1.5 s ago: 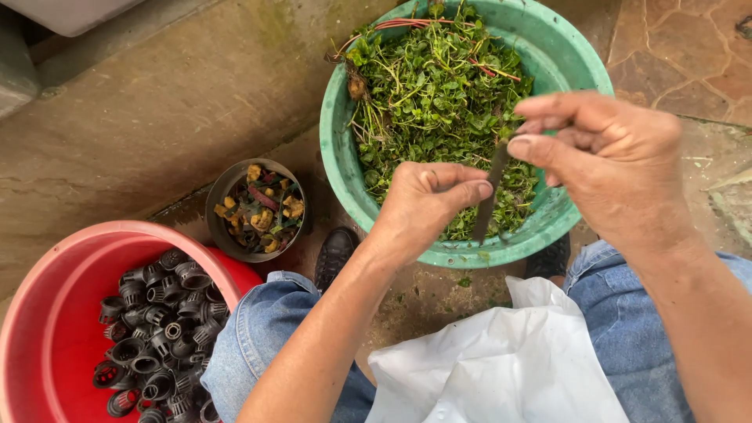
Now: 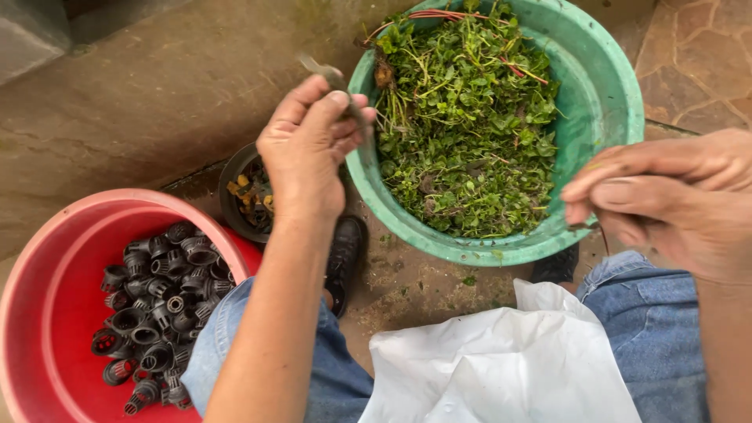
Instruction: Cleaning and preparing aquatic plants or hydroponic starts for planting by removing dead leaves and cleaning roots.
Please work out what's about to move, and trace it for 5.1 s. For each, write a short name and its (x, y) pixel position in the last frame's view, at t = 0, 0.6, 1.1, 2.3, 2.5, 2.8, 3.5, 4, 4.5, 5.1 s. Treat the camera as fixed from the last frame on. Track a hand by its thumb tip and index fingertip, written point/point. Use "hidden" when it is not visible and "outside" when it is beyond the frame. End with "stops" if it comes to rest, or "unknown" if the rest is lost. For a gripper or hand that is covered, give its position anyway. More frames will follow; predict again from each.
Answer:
long dark wick strip: (345, 96) (448, 165) hidden hidden hidden hidden hidden hidden hidden hidden
dark wick strip: hidden hidden hidden (484, 177) (480, 169) (473, 157) (468, 160) (394, 172) hidden hidden
left hand: (344, 96)/(345, 82) (427, 193)/(433, 181) (267, 147)/(263, 125) (487, 163)/(476, 167) (462, 163)/(456, 168) (458, 151)/(463, 163) (421, 158)/(435, 135) (405, 212)/(399, 208) (399, 269)/(398, 244) (384, 208)/(385, 206)
right hand: (614, 188)/(588, 185) (437, 162)/(437, 166) (258, 187)/(258, 171) (495, 180)/(492, 164) (499, 181)/(495, 163) (507, 167)/(511, 133) (497, 150)/(491, 138) (408, 139)/(401, 133) (243, 203)/(217, 201) (515, 222)/(522, 205)

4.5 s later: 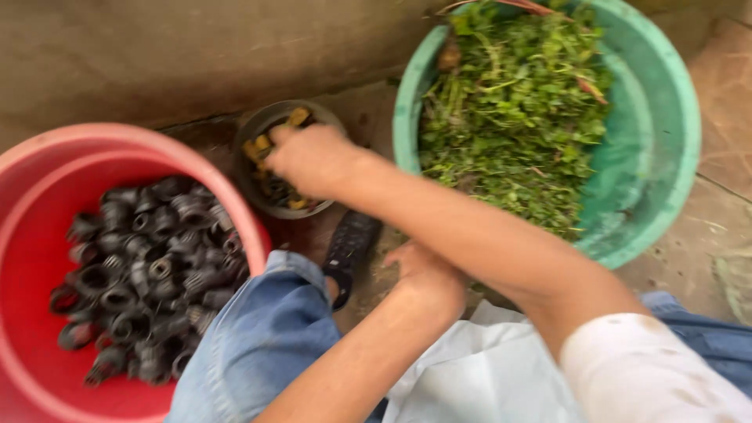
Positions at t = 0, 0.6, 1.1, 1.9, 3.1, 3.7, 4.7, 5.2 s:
leafy green sprig with roots: hidden (556, 249) (627, 228) (686, 210) (552, 206) hidden hidden hidden
yellow sponge plug: hidden hidden (554, 228) (555, 217) (539, 241) (555, 228) (547, 221) (542, 217)
left hand: (453, 287)/(453, 259) (467, 223)/(466, 220) (519, 231)/(526, 225) (563, 191)/(565, 195) (548, 211)/(546, 232) (550, 229)/(563, 209) (507, 203)/(514, 216) (549, 200)/(548, 205)
right hand: (305, 176)/(277, 167) (569, 262)/(577, 246) (682, 224)/(665, 207) (740, 195)/(704, 171) (548, 234)/(541, 203) (656, 192)/(676, 179) (519, 234)/(525, 218) (549, 226)/(554, 215)

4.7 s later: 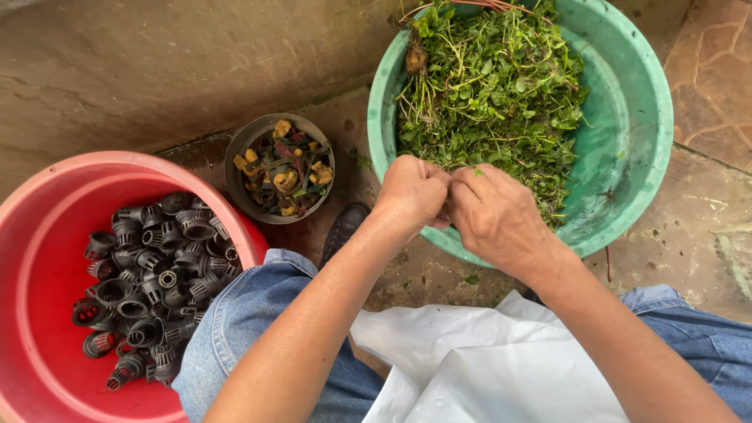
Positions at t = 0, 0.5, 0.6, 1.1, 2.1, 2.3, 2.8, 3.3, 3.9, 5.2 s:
yellow sponge plug: (478, 190) (472, 187) (484, 186) (482, 194) (425, 148) (444, 153) (476, 140) (508, 128) (502, 142) hidden
left hand: (447, 180)/(455, 192) (475, 170)/(480, 176) (483, 177)/(486, 166) (480, 174)/(491, 172) (424, 137)/(427, 125) (424, 124)/(433, 127) (443, 162)/(436, 126) (488, 164)/(475, 182) (503, 162)/(505, 186) (449, 164)/(411, 99)
right hand: (452, 207)/(454, 190) (478, 194)/(480, 183) (490, 180)/(494, 176) (513, 180)/(509, 178) (433, 175)/(433, 150) (465, 164)/(459, 154) (481, 156)/(472, 158) (520, 148)/(518, 144) (523, 155)/(522, 150) (477, 157)/(471, 133)

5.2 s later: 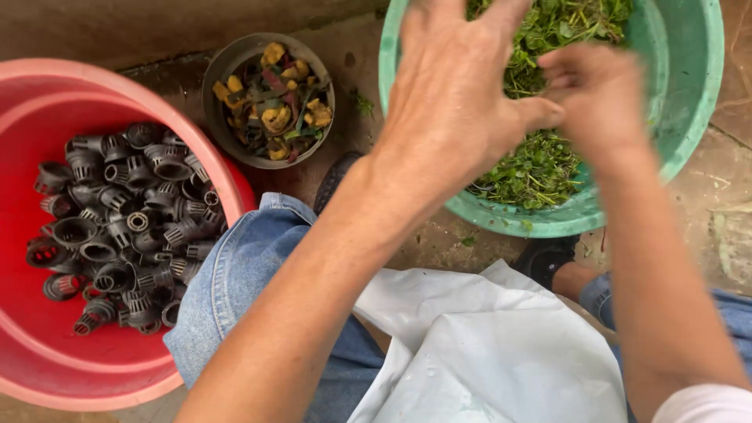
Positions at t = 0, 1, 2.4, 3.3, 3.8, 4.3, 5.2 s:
black plastic net pot: hidden hidden (544, 135) (506, 130) (578, 98) (577, 118) (630, 80)
left hand: (540, 100)/outside (524, 90)/(503, 95) (491, 75)/(476, 84) (467, 127)/(485, 90) (571, 162)/(583, 63) (520, 144)/(573, 79) (632, 126)/(608, 115)
right hand: (540, 98)/(541, 66) (682, 64)/(671, 64) (546, 163)/(540, 163) (537, 157)/(528, 152) (593, 145)/(581, 127) (647, 123)/(668, 110) (659, 161)/(698, 124)

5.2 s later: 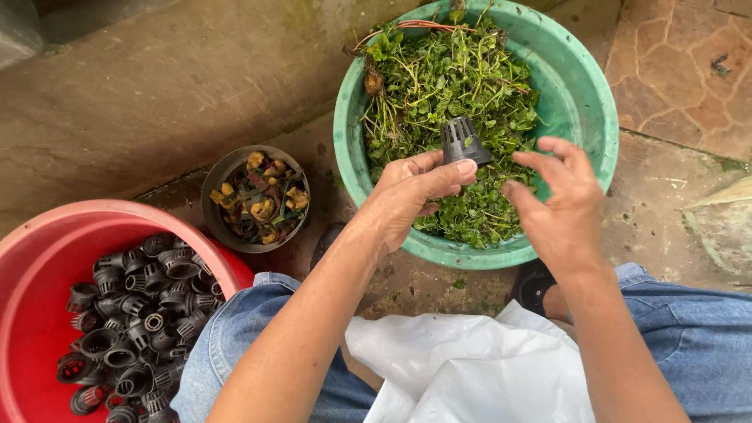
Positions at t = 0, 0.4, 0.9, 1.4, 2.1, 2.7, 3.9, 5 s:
black plastic net pot: (463, 142) (459, 140) (461, 164) (341, 205) hidden hidden hidden hidden
black plastic net pot: hidden hidden hidden hidden (403, 190) (403, 190) (512, 153) (507, 150)
left hand: (469, 171)/(469, 165) (458, 164)/(467, 160) (478, 199)/(459, 152) (269, 99)/(268, 89) (261, 87)/(273, 96) (340, 95)/(348, 95) (501, 174)/(498, 133) (475, 147)/(489, 130)
right hand: (514, 186)/(521, 157) (529, 176)/(520, 161) (501, 172)/(495, 177) (355, 208)/(359, 209) (344, 223)/(340, 212) (466, 204)/(464, 202) (533, 164)/(515, 134) (539, 170)/(544, 133)

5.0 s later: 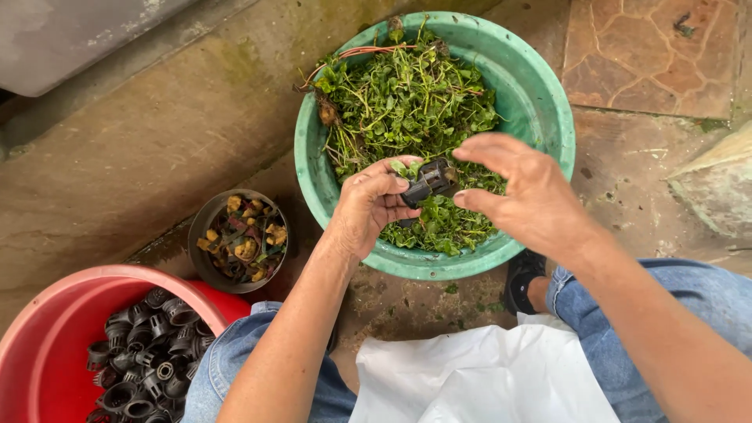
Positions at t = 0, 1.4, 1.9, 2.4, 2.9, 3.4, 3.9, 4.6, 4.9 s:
black plastic net pot: (428, 183) (396, 172) (399, 182) (392, 180) (420, 199) (408, 206) (420, 206) (406, 202) (403, 201)
brown sponge plug: hidden (431, 183) (478, 160) (466, 165) (440, 181) (435, 195) (434, 198) (424, 184) (464, 179)
left hand: (401, 184)/(415, 163) (383, 154)/(391, 164) (383, 163)/(403, 169) (384, 174)/(396, 172) (425, 193)/(429, 152) (434, 198)/(441, 191) (426, 198)/(439, 177) (425, 189)/(424, 156) (439, 218)/(422, 149)
right hand: (462, 197)/(461, 160) (451, 195)/(450, 195) (498, 170)/(497, 170) (480, 196)/(481, 183) (470, 192)/(463, 182) (451, 200)/(450, 201) (451, 205)/(449, 186) (432, 204)/(432, 176) (461, 186)/(453, 175)

